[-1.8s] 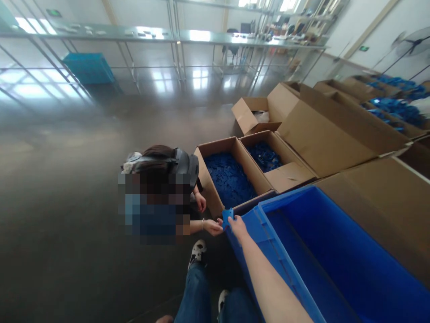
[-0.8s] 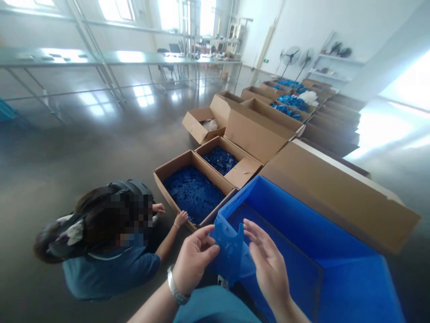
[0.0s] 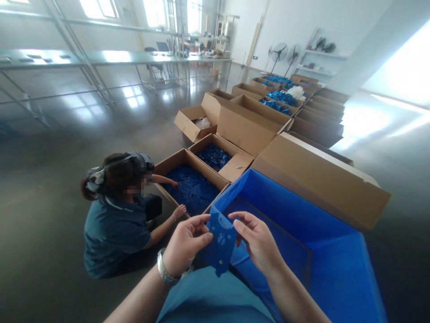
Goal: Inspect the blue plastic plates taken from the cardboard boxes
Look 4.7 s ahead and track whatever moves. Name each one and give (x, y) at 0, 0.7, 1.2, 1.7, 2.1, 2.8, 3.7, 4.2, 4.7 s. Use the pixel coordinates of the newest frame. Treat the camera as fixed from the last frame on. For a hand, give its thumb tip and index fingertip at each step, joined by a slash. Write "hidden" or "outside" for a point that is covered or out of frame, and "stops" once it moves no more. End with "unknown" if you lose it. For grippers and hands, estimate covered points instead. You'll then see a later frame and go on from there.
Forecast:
blue plastic plate with holes: (220, 240) (223, 233) (229, 237) (233, 226) (219, 212) (227, 221) (227, 233) (212, 230) (195, 230)
left hand: (215, 233)/(210, 218) (206, 240)/(212, 238) (213, 246)/(217, 256) (220, 232)/(223, 230) (231, 222)/(225, 223) (233, 229)/(230, 233) (217, 236)/(212, 237) (198, 239)/(199, 238) (177, 238)/(182, 236)
right hand: (234, 219)/(230, 217) (244, 232)/(240, 226) (252, 226)/(247, 218) (247, 216)/(242, 213) (248, 208)/(240, 207) (250, 214)/(247, 231) (244, 224)/(245, 233) (227, 216)/(230, 227) (212, 214)/(214, 222)

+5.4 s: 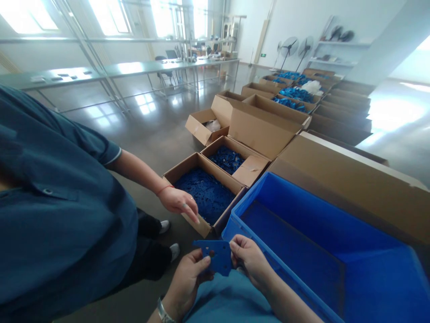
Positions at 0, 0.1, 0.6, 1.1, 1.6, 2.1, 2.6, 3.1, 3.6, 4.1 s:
blue plastic plate with holes: (216, 257) (217, 255) (228, 255) (245, 255) (250, 260) (255, 256) (253, 255) (252, 257) (249, 262) (244, 270)
left hand: (212, 256)/(214, 252) (212, 256)/(214, 252) (216, 266)/(218, 249) (218, 261)/(217, 250) (227, 244)/(225, 248) (231, 242)/(231, 249) (230, 241)/(228, 247) (228, 242)/(225, 248) (226, 246)/(222, 252) (237, 255)/(234, 259)
right hand: (228, 240)/(233, 250) (229, 238)/(233, 248) (246, 239)/(250, 249) (265, 239)/(268, 250) (269, 239)/(270, 247) (274, 236)/(277, 246) (275, 234)/(271, 242) (277, 241)/(270, 244) (271, 242)/(266, 246) (263, 248)/(262, 257)

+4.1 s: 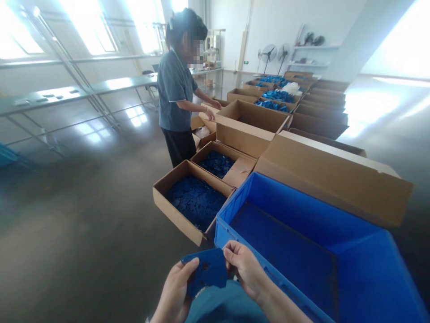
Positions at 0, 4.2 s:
left hand: (199, 256)/(199, 261) (167, 124)/(171, 126)

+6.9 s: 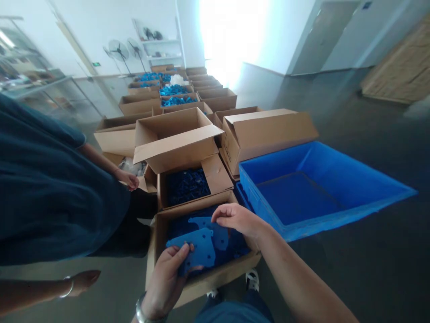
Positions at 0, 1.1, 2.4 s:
blue plastic plate with holes: (193, 249) outside hidden
left hand: (192, 245)/(190, 248) outside unknown

